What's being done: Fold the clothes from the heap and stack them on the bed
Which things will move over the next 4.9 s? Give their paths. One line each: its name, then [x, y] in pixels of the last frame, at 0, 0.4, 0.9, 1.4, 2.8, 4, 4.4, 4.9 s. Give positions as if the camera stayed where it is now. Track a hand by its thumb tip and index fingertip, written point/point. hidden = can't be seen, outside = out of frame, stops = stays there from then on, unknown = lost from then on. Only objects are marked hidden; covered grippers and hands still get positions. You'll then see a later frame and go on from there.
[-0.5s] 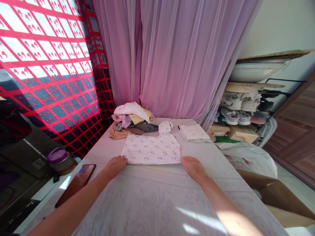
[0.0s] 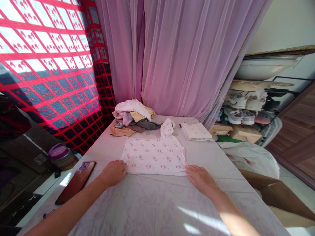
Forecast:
white baby shirt with pink print: [154, 155] [153, 153] [153, 153] [153, 153] [153, 153] [153, 153] [152, 152] [154, 147]
left hand: [124, 168]/[123, 170] [142, 164]/[141, 155] [142, 165]/[141, 155] [136, 146]/[136, 141] [146, 146]/[145, 140] [134, 141]/[135, 138] [130, 140]/[129, 138] [129, 140]/[128, 140]
right hand: [189, 172]/[187, 174] [166, 164]/[165, 155] [155, 162]/[155, 152] [155, 164]/[155, 154] [155, 163]/[155, 154] [161, 139]/[159, 137] [170, 127]/[171, 124] [172, 129]/[172, 129]

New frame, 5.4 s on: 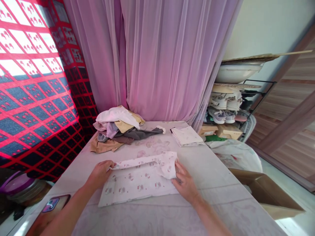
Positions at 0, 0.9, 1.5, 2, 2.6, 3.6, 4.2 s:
left hand: [109, 170]/[112, 170] [111, 170]/[115, 170] [111, 169]/[114, 167] [111, 169]/[115, 167] [108, 170]/[111, 171] [109, 165]/[110, 163] [130, 172]/[130, 163]
right hand: [173, 178]/[172, 182] [168, 198]/[168, 205] [174, 152]/[175, 157] [174, 153]/[174, 158] [175, 157]/[175, 159] [175, 154]/[175, 152] [166, 162]/[164, 156]

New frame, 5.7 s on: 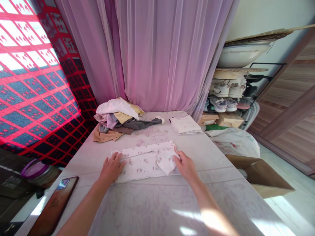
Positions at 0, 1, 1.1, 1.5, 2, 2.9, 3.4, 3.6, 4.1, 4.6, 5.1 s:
left hand: [123, 161]/[122, 155] [118, 157]/[121, 156] [119, 157]/[122, 155] [146, 162]/[146, 160] [138, 162]/[135, 163] [161, 144]/[158, 146] [158, 158]/[161, 160] [156, 156]/[160, 154] [155, 160]/[161, 157] [139, 141]/[139, 144] [129, 151]/[127, 150]
right hand: [175, 156]/[174, 156] [167, 157]/[166, 155] [166, 159]/[164, 157] [151, 161]/[149, 151] [172, 154]/[168, 155] [174, 150]/[170, 145] [172, 180]/[166, 180] [172, 175]/[170, 177] [170, 155]/[167, 156] [147, 146]/[143, 137] [164, 146]/[161, 142]

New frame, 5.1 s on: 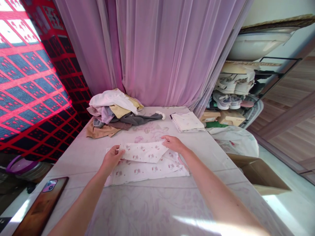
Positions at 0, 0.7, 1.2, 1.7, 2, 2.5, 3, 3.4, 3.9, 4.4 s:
left hand: [126, 150]/[123, 148] [122, 156]/[122, 150] [155, 161]/[154, 162] [153, 159]/[154, 156] [149, 158]/[146, 147] [140, 158]/[136, 147] [140, 158]/[136, 147] [141, 158]/[136, 147] [118, 160]/[116, 150] [108, 161]/[104, 164]
right hand: [164, 144]/[161, 140] [162, 139]/[160, 137] [170, 142]/[169, 142] [170, 140]/[167, 136] [153, 158]/[150, 150] [147, 153]/[149, 144] [161, 148]/[164, 141] [154, 155]/[156, 146] unknown

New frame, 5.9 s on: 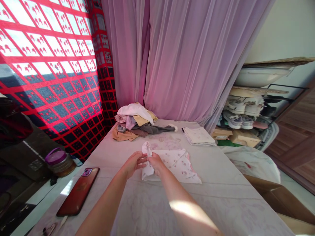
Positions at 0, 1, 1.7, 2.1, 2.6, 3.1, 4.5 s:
white baby shirt with pink print: [169, 165] [181, 164] [181, 165] [181, 162] [181, 163] [178, 159] [165, 160]
left hand: [144, 153]/[143, 155] [173, 170]/[170, 158] [162, 152]/[162, 146] [164, 149]/[164, 149] [163, 150]/[160, 151] [160, 149]/[160, 146] [153, 151]/[151, 155]
right hand: [143, 157]/[143, 155] [189, 164]/[185, 159] unknown

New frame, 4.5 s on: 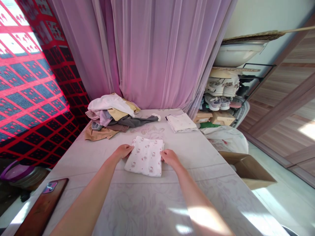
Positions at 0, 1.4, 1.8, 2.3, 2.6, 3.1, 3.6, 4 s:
left hand: [134, 147]/[133, 151] [142, 148]/[144, 145] [150, 177]/[154, 170] [152, 172]/[155, 167] [153, 173]/[155, 167] [153, 176]/[156, 168] [138, 173]/[138, 159] [128, 170]/[131, 164]
right hand: [161, 152]/[161, 158] [154, 154]/[152, 148] [168, 172]/[161, 171] [164, 173]/[160, 171] [159, 174]/[158, 173] [162, 176]/[158, 172] [158, 180]/[154, 173] [137, 177]/[137, 166]

